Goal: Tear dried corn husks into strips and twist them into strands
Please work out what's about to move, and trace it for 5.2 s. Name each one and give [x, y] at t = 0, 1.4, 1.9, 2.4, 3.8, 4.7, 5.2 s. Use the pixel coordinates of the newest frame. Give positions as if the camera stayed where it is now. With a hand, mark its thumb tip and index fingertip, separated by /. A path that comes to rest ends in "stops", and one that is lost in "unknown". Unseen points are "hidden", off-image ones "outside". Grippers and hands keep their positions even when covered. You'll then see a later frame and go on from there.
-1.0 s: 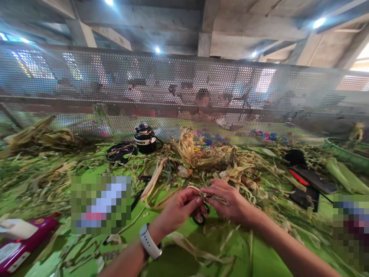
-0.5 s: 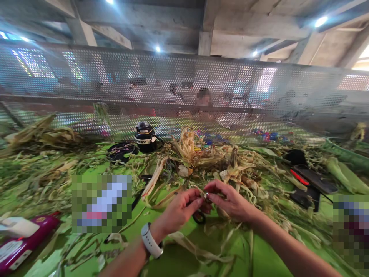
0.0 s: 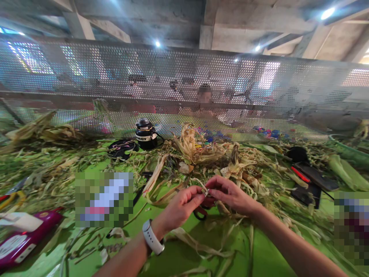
twisted corn husk strand: [205, 192] [205, 189] [205, 193] [208, 197] [208, 200] [205, 193] [185, 171]
left hand: [208, 197]/[211, 198] [205, 192]/[205, 196] [210, 197]/[211, 201] [210, 198]/[210, 203] [207, 203]/[204, 209] [208, 199]/[203, 204] [183, 171]/[182, 175]
right hand: [210, 192]/[207, 190] [210, 189]/[208, 190] [205, 190]/[203, 191] [206, 188]/[209, 192] [209, 205]/[209, 197] [207, 195]/[205, 191] [244, 156]/[240, 157]

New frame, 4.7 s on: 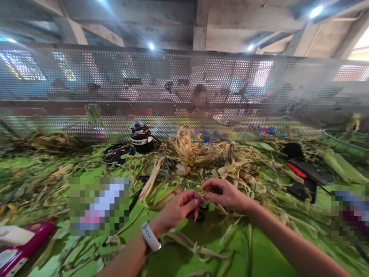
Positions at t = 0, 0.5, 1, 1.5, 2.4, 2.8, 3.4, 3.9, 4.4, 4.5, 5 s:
twisted corn husk strand: [201, 195] [181, 173] [165, 158] [154, 165] [149, 167] [158, 172] [179, 183] [153, 169] [115, 153] [128, 152] [174, 183]
left hand: [204, 200]/[200, 206] [178, 173]/[178, 178] [166, 170]/[168, 170] [155, 177]/[157, 176] [152, 177]/[155, 177] [160, 181]/[162, 181] [172, 194]/[170, 194] [155, 180]/[155, 179] [121, 171]/[116, 167] [131, 171]/[129, 170] [168, 193]/[167, 191]
right hand: [203, 196]/[201, 193] [238, 155]/[235, 156] [208, 186]/[210, 188] [205, 187]/[207, 190] [187, 186]/[187, 187] [194, 169]/[196, 168] [178, 186]/[179, 179] [194, 168]/[196, 164] [231, 148]/[230, 148] [227, 150]/[226, 148] [179, 197]/[174, 191]

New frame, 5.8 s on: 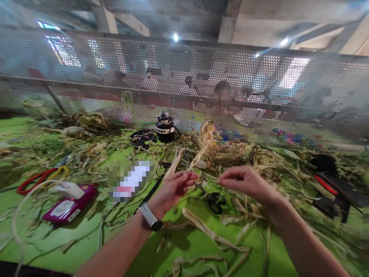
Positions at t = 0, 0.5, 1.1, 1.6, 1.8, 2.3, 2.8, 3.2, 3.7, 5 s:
twisted corn husk strand: [192, 166] [202, 178] [195, 177] [215, 214] [218, 213] [197, 167] [193, 165] [198, 169] [196, 170] [212, 211]
left hand: [190, 176]/[191, 175] [200, 185]/[199, 186] [191, 180]/[193, 187] [207, 213]/[212, 225] [210, 212]/[216, 223] [191, 180]/[192, 180] [192, 178]/[191, 176] [194, 183]/[193, 181] [192, 182]/[191, 179] [202, 210]/[201, 221]
right hand: [222, 183]/[221, 185] [208, 184]/[207, 187] [223, 182]/[223, 185] [226, 177]/[224, 178] [214, 176]/[216, 179] [207, 187]/[212, 191] [203, 191]/[195, 175] [198, 186]/[197, 186] [198, 189]/[193, 181] [205, 193]/[203, 200]

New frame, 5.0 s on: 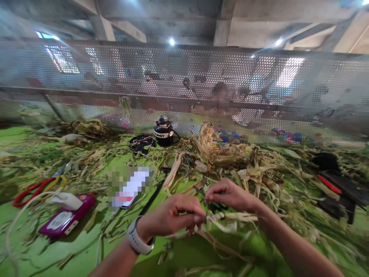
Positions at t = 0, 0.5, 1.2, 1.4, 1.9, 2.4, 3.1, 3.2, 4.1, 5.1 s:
twisted corn husk strand: [214, 218] [184, 169] [193, 178] [193, 179] [195, 179] [193, 176] [192, 173] [194, 177] [199, 182] [202, 191]
left hand: [204, 218]/[204, 230] [179, 173]/[179, 175] [189, 178]/[189, 180] [190, 180]/[190, 182] [188, 185]/[192, 188] [189, 181]/[190, 183] [190, 181]/[191, 180] [192, 183]/[193, 182] [192, 187]/[196, 186] [196, 203]/[201, 206]
right hand: [206, 199]/[205, 206] [208, 199]/[203, 206] [193, 195]/[189, 189] [197, 191]/[199, 202] [204, 199]/[200, 205] [197, 197]/[192, 195] [199, 201]/[193, 196] [195, 198]/[193, 194] [194, 193]/[193, 201] [207, 182]/[209, 189]

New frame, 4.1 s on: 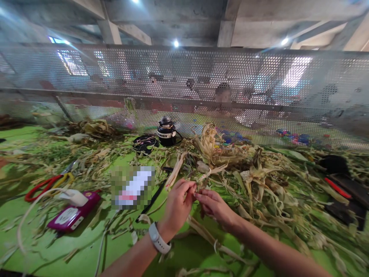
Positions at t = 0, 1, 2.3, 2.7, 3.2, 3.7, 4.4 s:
twisted corn husk strand: [200, 182] [204, 191] [204, 199] [205, 197] [206, 197] [208, 194] [202, 204]
left hand: [193, 188]/[197, 187] [197, 204]/[202, 207] [206, 205]/[204, 212] [202, 199]/[197, 208] [207, 201]/[206, 198] [205, 200]/[203, 200] [209, 205]/[207, 205]
right hand: [195, 193]/[195, 201] [209, 183]/[211, 190] [206, 183]/[205, 186] [207, 183]/[204, 185] [207, 183]/[204, 184] [209, 178]/[206, 178] [213, 181]/[211, 181]

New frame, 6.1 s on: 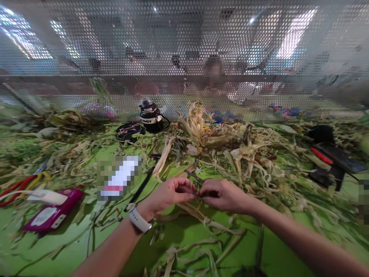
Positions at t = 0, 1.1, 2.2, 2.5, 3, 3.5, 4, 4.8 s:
twisted corn husk strand: [198, 195] [200, 187] [199, 190] [200, 197] [200, 197] [201, 195] [201, 190] [197, 192]
left hand: [198, 199]/[197, 193] [196, 189]/[199, 190] [194, 183]/[193, 181] [200, 187]/[197, 192] [202, 190]/[197, 196] [204, 194]/[200, 197] [198, 196]/[200, 191] [193, 191]/[198, 192]
right hand: [204, 199]/[197, 201] [205, 193]/[196, 191] [210, 184]/[210, 186] [211, 184]/[212, 187] [207, 194]/[209, 198] [205, 186]/[205, 191] [205, 185]/[208, 189] [203, 198]/[202, 198]

